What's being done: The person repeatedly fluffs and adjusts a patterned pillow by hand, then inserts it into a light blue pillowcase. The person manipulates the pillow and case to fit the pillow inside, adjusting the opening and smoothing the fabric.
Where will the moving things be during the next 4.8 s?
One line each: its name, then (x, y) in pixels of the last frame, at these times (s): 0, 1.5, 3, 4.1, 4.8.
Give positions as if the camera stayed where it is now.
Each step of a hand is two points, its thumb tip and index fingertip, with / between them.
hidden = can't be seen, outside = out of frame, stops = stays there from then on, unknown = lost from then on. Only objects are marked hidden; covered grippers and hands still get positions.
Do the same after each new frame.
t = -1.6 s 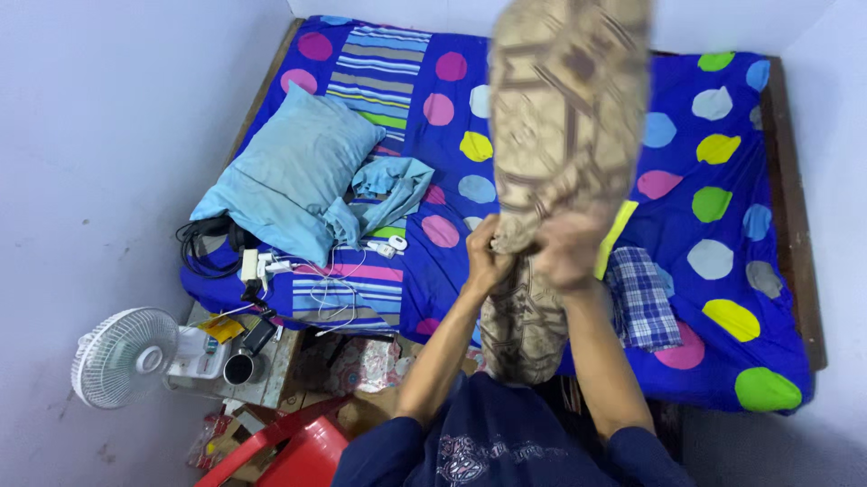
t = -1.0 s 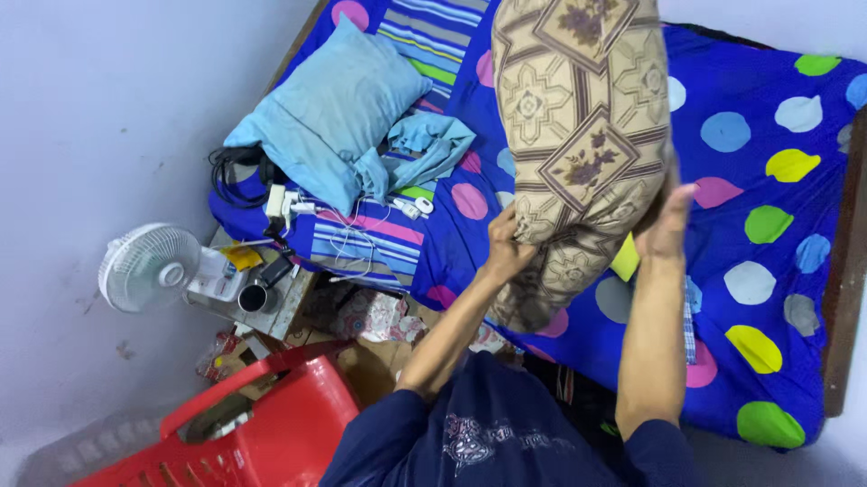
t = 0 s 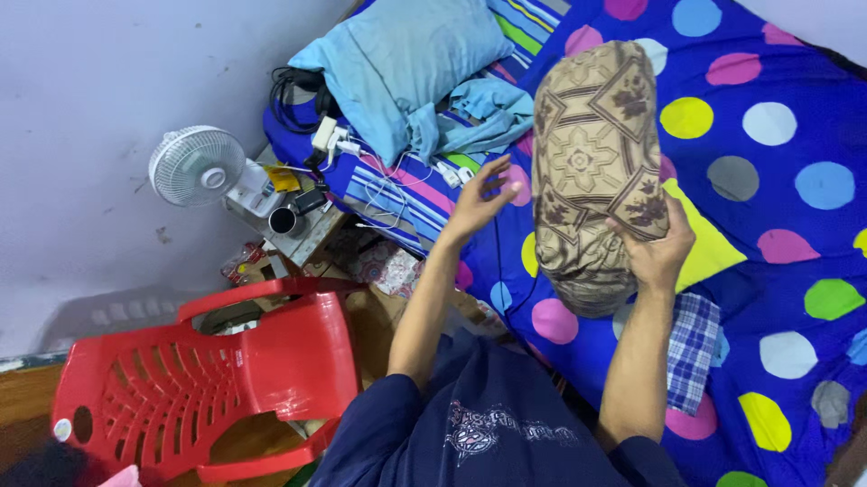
brown patterned bolster pillow: (596, 176) (632, 210) (567, 250) (577, 245) (599, 211)
light blue pillowcase: (488, 115) (494, 89) (572, 131) (540, 139) (504, 139)
left hand: (517, 188)/(507, 157) (479, 73)/(475, 58) (569, 109)/(567, 91) (550, 204)/(594, 174) (485, 152)/(505, 150)
right hand: (605, 219)/(646, 187) (622, 269)/(662, 268) (654, 269)/(655, 253) (604, 254)/(621, 243) (640, 272)/(659, 264)

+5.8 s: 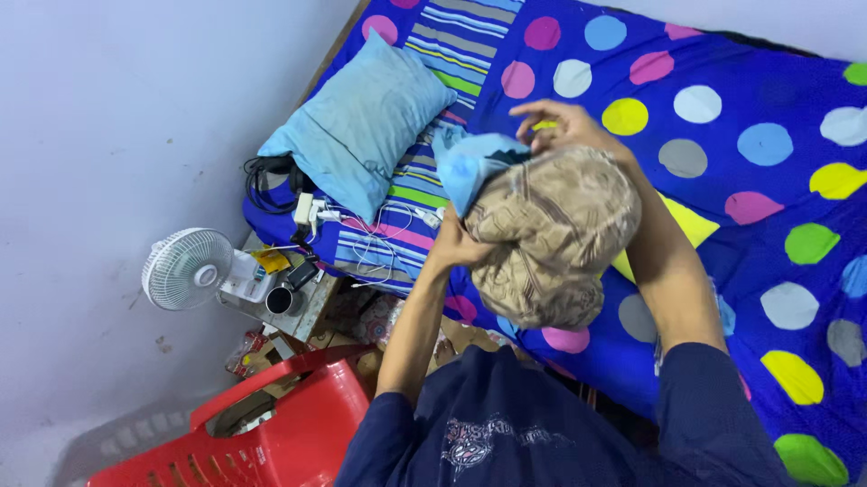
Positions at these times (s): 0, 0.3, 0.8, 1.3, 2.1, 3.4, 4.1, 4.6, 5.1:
brown patterned bolster pillow: (553, 237) (543, 240) (520, 242) (531, 248) (520, 243) (518, 237) (532, 238) (516, 243) (517, 253)
light blue pillowcase: (471, 160) (472, 156) (511, 153) (539, 167) (515, 170) (522, 149) (542, 161) (517, 170) (486, 174)
left hand: (506, 239)/(495, 188) (500, 242)/(486, 192) (490, 218)/(471, 177) (514, 210)/(478, 186) (479, 193)/(453, 205) (494, 190)/(495, 177) (530, 264)/(545, 245) (460, 205)/(449, 198) (450, 212)/(445, 200)
right hand: (531, 152)/(515, 117) (526, 132)/(522, 121) (568, 202)/(583, 168) (592, 188)/(603, 217) (554, 214)/(582, 197) (522, 183)/(573, 170) (581, 156)/(598, 173) (558, 181)/(574, 203) (561, 153)/(557, 142)

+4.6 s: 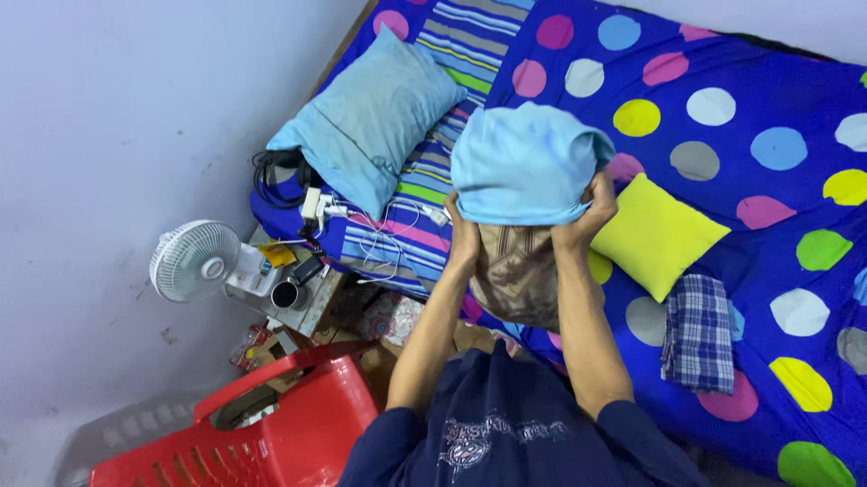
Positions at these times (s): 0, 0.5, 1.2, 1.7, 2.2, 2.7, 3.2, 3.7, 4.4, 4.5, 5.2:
brown patterned bolster pillow: (524, 237) (525, 248) (542, 254) (534, 256) (529, 229) (534, 215) (542, 213) (534, 233) (529, 239) (531, 226) (518, 254)
light blue pillowcase: (526, 162) (494, 168) (521, 151) (500, 188) (508, 152) (539, 134) (556, 127) (543, 157) (524, 166) (491, 186) (505, 168)
left hand: (468, 199)/(457, 192) (458, 206)/(453, 195) (487, 193)/(484, 182) (494, 201)/(491, 189) (480, 192)/(468, 177) (519, 182)/(506, 157) (518, 222)/(485, 177) (492, 180)/(478, 197) (574, 279)/(557, 264) (580, 288)/(554, 274) (501, 223)/(493, 203)
right hand: (567, 173)/(584, 195) (571, 146)/(567, 134) (462, 208)/(437, 165) (548, 136)/(548, 141) (576, 197)/(570, 189) (583, 189)/(602, 173) (615, 161)/(615, 174) (573, 229)/(577, 229) (518, 233)/(533, 204) (519, 233)/(533, 201) (534, 209)/(551, 181)

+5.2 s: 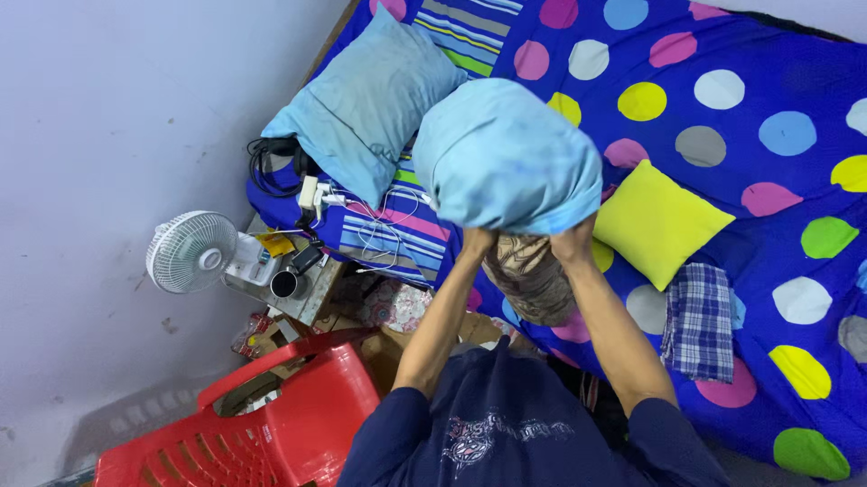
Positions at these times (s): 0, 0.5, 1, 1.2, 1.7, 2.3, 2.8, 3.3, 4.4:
brown patterned bolster pillow: (522, 243) (537, 245) (540, 238) (536, 233) (522, 230) (504, 237) (527, 246) (531, 254) (521, 232)
light blue pillowcase: (508, 156) (531, 167) (511, 178) (490, 170) (476, 166) (473, 154) (538, 166) (554, 172) (568, 138)
left hand: (504, 212)/(495, 191) (520, 210)/(522, 186) (516, 245)/(493, 226) (540, 221)/(506, 175) (497, 222)/(505, 210) (502, 189)/(508, 165) (519, 267)/(533, 243) (476, 230)/(479, 222) (513, 210)/(507, 195)
right hand: (539, 199)/(556, 169) (566, 211)/(572, 193) (565, 196)/(568, 181) (523, 223)/(529, 210) (536, 178)/(563, 146) (513, 201)/(522, 191) (531, 191)/(533, 178) (550, 188)/(554, 177) (598, 210)/(603, 194)

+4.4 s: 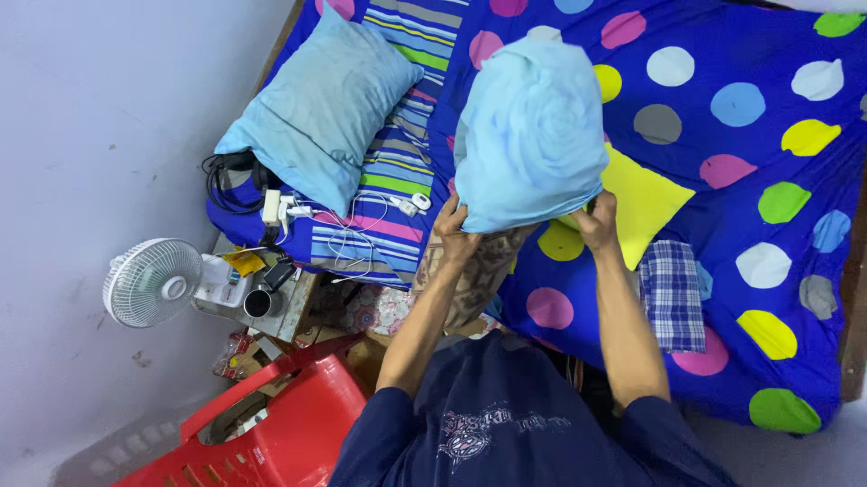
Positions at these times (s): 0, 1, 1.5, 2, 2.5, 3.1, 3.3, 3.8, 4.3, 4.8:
brown patterned bolster pillow: (494, 233) (538, 217) (452, 170) (417, 145) (402, 141) (389, 146) (402, 152) (403, 203) (414, 183) (415, 151)
light blue pillowcase: (531, 135) (426, 152) (510, 275) (491, 263) (515, 249) (503, 254) (505, 262) (534, 264) (541, 244) (527, 245)
left hand: (484, 212)/(476, 197) (468, 172)/(474, 171) (454, 191)/(460, 193) (448, 209)/(454, 220) (455, 221)/(450, 201) (452, 216)/(451, 193) (459, 218)/(459, 198) (453, 224)/(455, 207) (449, 218)/(453, 204) (436, 201)/(441, 187)
right hand: (568, 204)/(572, 187) (570, 186)/(545, 194) (536, 176)/(516, 191) (510, 204)/(510, 204) (546, 181)/(560, 181) (541, 210)/(553, 190) (536, 185)/(552, 174) (552, 188)/(541, 185) (551, 158)/(558, 152) (546, 166)/(552, 160)

